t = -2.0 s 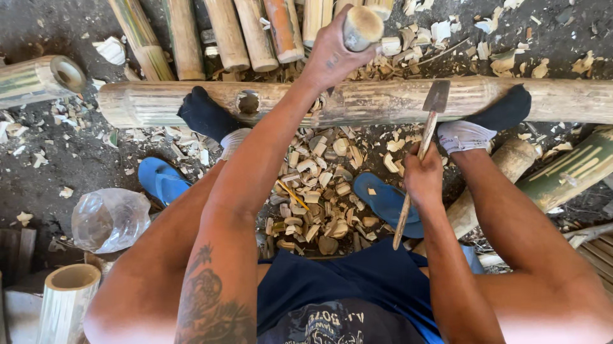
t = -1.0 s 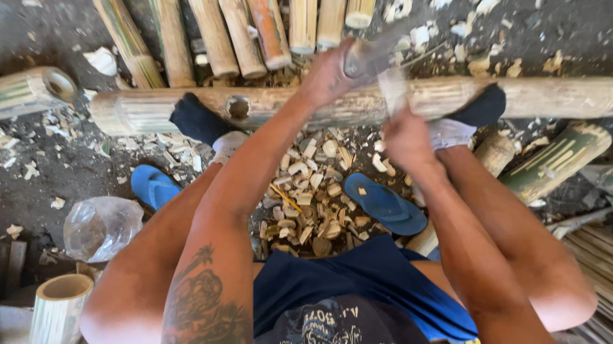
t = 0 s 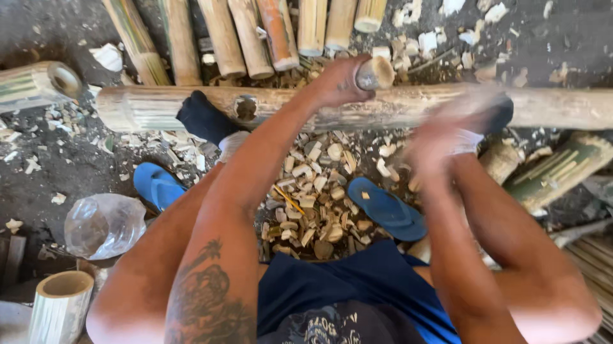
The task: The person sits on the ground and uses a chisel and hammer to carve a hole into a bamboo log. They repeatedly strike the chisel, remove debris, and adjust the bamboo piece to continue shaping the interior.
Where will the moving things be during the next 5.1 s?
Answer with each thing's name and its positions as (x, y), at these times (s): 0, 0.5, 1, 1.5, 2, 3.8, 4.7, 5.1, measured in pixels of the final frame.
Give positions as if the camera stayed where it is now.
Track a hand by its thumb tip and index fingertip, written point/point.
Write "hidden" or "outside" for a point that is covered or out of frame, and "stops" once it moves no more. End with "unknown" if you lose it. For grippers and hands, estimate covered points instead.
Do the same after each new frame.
wooden-handled chisel: (372, 75) (357, 84) (364, 59) (371, 70) (383, 100) (240, 63) (301, 37) (306, 35)
claw hammer: (445, 134) (384, 120) (415, 135) (434, 147) (428, 163) (411, 133) (411, 97) (409, 14)
left hand: (367, 105)/(369, 62) (357, 108)/(360, 78) (376, 93)/(366, 47) (371, 93)/(366, 46) (371, 130)/(387, 82) (274, 57)/(258, 42) (320, 34)/(312, 18) (317, 33)/(306, 5)
right hand: (412, 129)/(416, 118) (386, 141)/(392, 131) (400, 159)/(402, 153) (414, 166)/(418, 160) (410, 159)/(425, 145) (398, 153)/(402, 145) (400, 122)/(401, 114) (406, 37)/(396, 22)

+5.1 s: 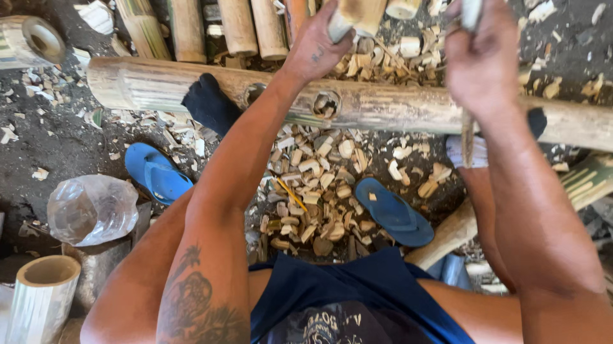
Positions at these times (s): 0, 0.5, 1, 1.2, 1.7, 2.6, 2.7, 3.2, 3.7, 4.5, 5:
wooden-handled chisel: (340, 25) (330, 26) (333, 21) (334, 20) (339, 23) (324, 21) (328, 24) (339, 38) (355, 109) (342, 44) (332, 45)
claw hammer: (470, 19) (448, 41) (503, 16) (494, 18) (440, 12) (401, 9) outside (423, 13) (390, 82) (504, 40) (508, 70)
left hand: (353, 24)/outside (348, 29)/(336, 1) (348, 26)/(344, 6) (350, 28)/(345, 6) (353, 35)/(351, 13) (342, 37)/(338, 18) (341, 38)/(338, 21) (352, 52)/(350, 30) (357, 116)/(363, 83) (352, 62)/(352, 23) (343, 66)/(342, 39)
right hand: (461, 45)/(455, 26) (438, 61)/(437, 51) (490, 38)/(479, 23) (486, 39)/(478, 20) (453, 35)/(450, 32) (420, 48)/(425, 17) (462, 5)/outside (440, 50)/(442, 32) (396, 112)/(397, 100) (457, 66)/(459, 48) (433, 59)/(452, 20)

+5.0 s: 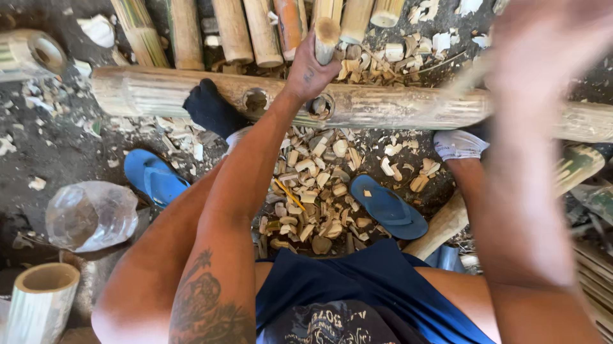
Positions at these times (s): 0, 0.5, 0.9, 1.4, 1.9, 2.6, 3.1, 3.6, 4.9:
wooden-handled chisel: (325, 45) (365, 122) (335, 60) (314, 69) (315, 93) (335, 99) (343, 79) (316, 11) (340, 40)
claw hammer: (488, 62) (396, 81) (420, 105) (364, 90) (339, 100) (367, 131) (422, 131) (420, 125) (501, 72)
left hand: (336, 64)/(334, 39) (360, 119)/(368, 91) (354, 71)/(342, 43) (339, 79)/(329, 54) (336, 93)/(323, 71) (334, 96)/(338, 74) (359, 84)/(345, 48) (339, 2)/outside (356, 48)/(340, 31)
right hand: (421, 54)/(437, 18) (395, 110)/(397, 100) (413, 123)/(414, 119) (382, 116)/(387, 99) (362, 125)/(366, 106) (375, 159)/(376, 143) (415, 146)/(416, 140) (412, 140)/(414, 135) (423, 1)/outside

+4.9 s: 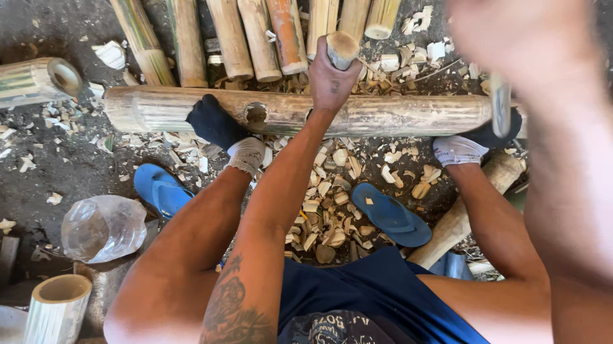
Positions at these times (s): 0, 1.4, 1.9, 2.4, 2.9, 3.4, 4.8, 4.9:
wooden-handled chisel: (340, 52) (333, 67) (320, 63) (336, 92) (345, 100) (345, 110) (331, 100) (342, 99)
claw hammer: (498, 81) (434, 129) (438, 119) (369, 96) (376, 110) (372, 110) (406, 115) (445, 125)
left hand: (357, 59)/(340, 43) (361, 89)/(349, 60) (339, 63)/(327, 45) (355, 88)/(342, 72) (370, 98)/(354, 70) (363, 103)/(353, 78) (360, 112)/(353, 80) (360, 113)/(350, 80)
right hand: (416, 14)/(426, 8) (428, 153)/(429, 144) (432, 144)/(433, 137) (406, 114)/(400, 97) (396, 128)/(400, 109) (388, 132)/(397, 113) (422, 149)/(425, 135) (434, 151)/(437, 137)

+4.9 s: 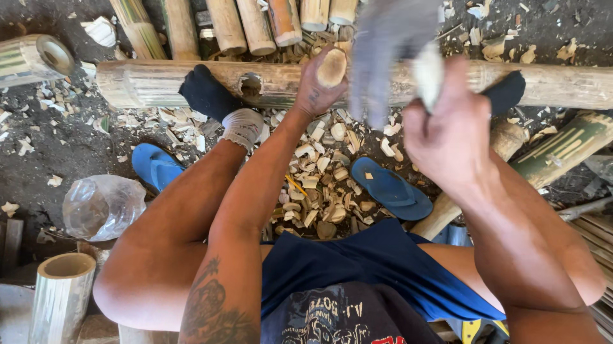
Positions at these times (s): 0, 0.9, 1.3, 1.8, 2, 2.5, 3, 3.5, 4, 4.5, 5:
wooden-handled chisel: (330, 70) (331, 93) (328, 79) (276, 35) (276, 49) (277, 74) (283, 95) (303, 47) (335, 33) (350, 56) (335, 60)
claw hammer: (427, 75) (420, 101) (368, 104) (379, 110) (377, 107) (304, 70) (298, 94) (382, 74) (418, 105) (426, 92) (408, 61)
left hand: (349, 83)/(338, 50) (349, 110)/(346, 77) (336, 70)/(329, 65) (302, 27)/(271, 11) (298, 43)/(277, 32) (305, 61)/(280, 47) (308, 82)/(282, 62) (333, 70)/(326, 47) (353, 44)/(342, 13) (363, 67)/(362, 37) (358, 82)/(349, 44)
right hand: (417, 103)/(420, 87) (405, 126)/(416, 110) (380, 132)/(386, 117) (380, 128)/(380, 121) (378, 127)/(379, 120) (336, 84)/(335, 65) (323, 106)/(321, 88) (381, 100)/(379, 89) (411, 127)/(411, 122) (416, 115)/(422, 107) (414, 103)/(421, 89)

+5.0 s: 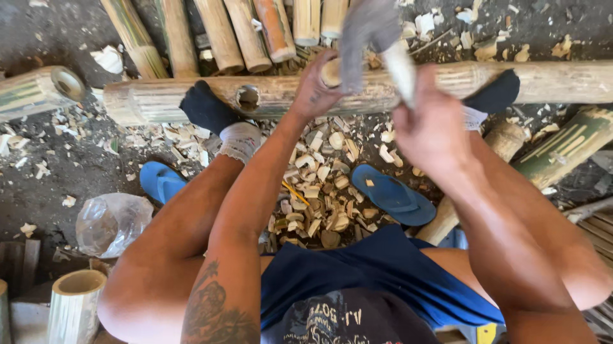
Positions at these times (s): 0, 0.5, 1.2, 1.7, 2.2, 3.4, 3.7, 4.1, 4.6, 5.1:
wooden-handled chisel: (331, 74) (317, 85) (331, 98) (327, 110) (321, 104) (237, 68) (243, 76) (277, 53) (279, 66) (282, 82)
claw hammer: (400, 72) (434, 35) (353, 104) (404, 90) (361, 85) (357, 128) (337, 128) (378, 103) (353, 56) (309, 55)
left hand: (355, 93)/(344, 58) (335, 96)/(328, 74) (346, 100)/(334, 78) (344, 111)/(335, 97) (343, 105)/(328, 87) (202, 48)/(191, 48) (221, 47)/(199, 50) (292, 53)/(269, 30) (302, 63)/(284, 54) (305, 71)/(291, 57)
right hand: (409, 111)/(415, 97) (414, 97)/(416, 73) (378, 118)/(378, 104) (404, 116)/(407, 106) (365, 104)/(370, 95) (360, 142)/(363, 131) (348, 139)/(356, 135) (365, 113)/(369, 109) (351, 70)/(356, 60) (340, 69)/(333, 51)

